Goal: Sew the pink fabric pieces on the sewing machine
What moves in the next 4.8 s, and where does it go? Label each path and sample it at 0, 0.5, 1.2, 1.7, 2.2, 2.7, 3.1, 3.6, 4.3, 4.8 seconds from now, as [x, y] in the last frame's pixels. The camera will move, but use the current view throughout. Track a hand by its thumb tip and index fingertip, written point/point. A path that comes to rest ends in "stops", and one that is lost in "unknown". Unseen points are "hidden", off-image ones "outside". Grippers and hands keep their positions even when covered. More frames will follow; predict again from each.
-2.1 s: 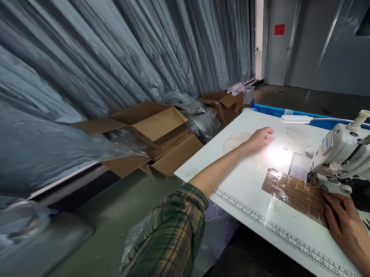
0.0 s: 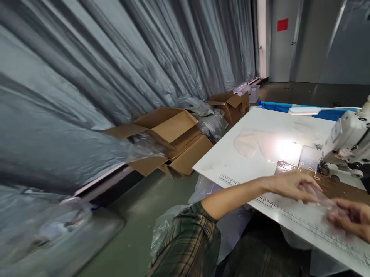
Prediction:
sheer pink fabric piece: [324, 202] [316, 182] [315, 179] [319, 186] [303, 176] [306, 179] stops
left hand: [315, 203]/[321, 192] [311, 169]/[305, 170] [306, 156]/[296, 159] [305, 190]/[310, 184] [307, 182]/[301, 172] [308, 178]/[300, 162] [304, 182]/[299, 167] [302, 177]/[299, 167] [299, 180]/[297, 165] [299, 180]/[295, 165]

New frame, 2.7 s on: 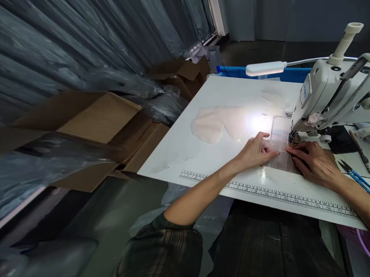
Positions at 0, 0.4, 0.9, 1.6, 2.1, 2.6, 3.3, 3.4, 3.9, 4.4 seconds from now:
left hand: [281, 153]/[272, 136] [277, 158]/[272, 142] [275, 153]/[272, 142] [272, 156]/[269, 140] [272, 156]/[268, 140] [279, 145]/[276, 141] [285, 145]/[286, 142] [284, 146]/[288, 140] [284, 148]/[288, 140] [284, 149]/[288, 141]
right hand: [294, 158]/[285, 151] [296, 157]/[286, 149] [296, 159]/[285, 150] [295, 160]/[284, 153] [298, 166]/[285, 161] [296, 166]/[284, 162] [295, 158]/[285, 151] stops

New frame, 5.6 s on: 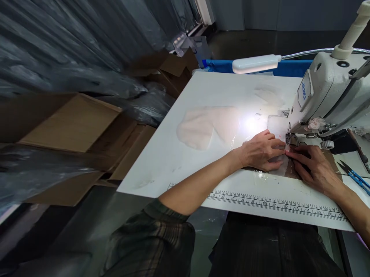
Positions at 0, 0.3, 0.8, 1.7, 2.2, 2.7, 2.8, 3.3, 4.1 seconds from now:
sheer pink fabric piece: [279, 156] [278, 155] [277, 145] [275, 137] [275, 130] [272, 127] [272, 126] [270, 121] [265, 109]
left hand: [282, 161]/[283, 155] [282, 157]/[284, 150] [283, 155]/[277, 157] [280, 160]/[279, 153] [282, 158]/[281, 147] [283, 155]/[281, 142] [283, 154]/[281, 141] [276, 137]/[282, 123] [280, 100]/[278, 93]
right hand: [294, 161]/[285, 153] [295, 162]/[284, 154] [293, 160]/[285, 151] [293, 159]/[285, 150] [296, 157]/[287, 147] [308, 138]/[305, 150] [306, 139]/[302, 149] [303, 152]/[298, 146] [302, 153]/[296, 148]

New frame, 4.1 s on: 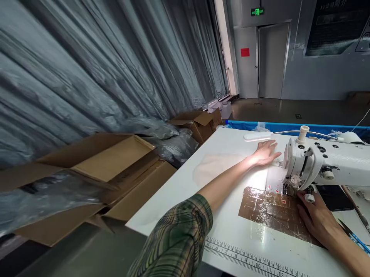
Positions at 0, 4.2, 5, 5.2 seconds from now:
sheer pink fabric piece: [267, 159] [252, 186] [244, 171] [253, 161]
left hand: [278, 153]/[278, 147] [270, 186]/[271, 178] [249, 170]/[258, 160] [255, 162]/[263, 160]
right hand: [300, 204]/[295, 199] outside [285, 216]/[281, 215] [285, 214]/[280, 214]

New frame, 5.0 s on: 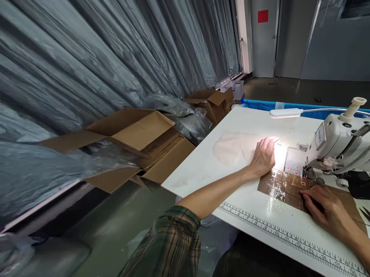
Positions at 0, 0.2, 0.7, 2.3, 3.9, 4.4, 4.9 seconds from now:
sheer pink fabric piece: [272, 146] [278, 140] [286, 138] [290, 132] stops
sheer pink fabric piece: hidden hidden hidden [249, 150] [304, 196] [314, 196] [317, 193]
left hand: [267, 150]/[278, 140] [272, 142]/[281, 142] [282, 136]/[290, 137] [241, 146]/[242, 146] [239, 138]/[243, 131] [296, 207]/[290, 192] [293, 201]/[301, 197]

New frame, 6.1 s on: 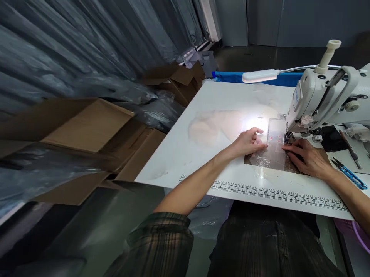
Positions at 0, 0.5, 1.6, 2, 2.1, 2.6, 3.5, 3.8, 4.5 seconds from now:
left hand: [267, 147]/[264, 135] [268, 145]/[264, 135] [267, 145]/[264, 134] [267, 142]/[263, 133] [265, 136]/[262, 131] [280, 156]/[281, 150] [279, 149]/[285, 139] stops
right hand: [290, 152]/[281, 148] [292, 155]/[282, 154] [296, 158]/[283, 156] [293, 163]/[281, 161] [293, 162]/[282, 161] [292, 162]/[281, 161] [291, 158]/[281, 152] stops

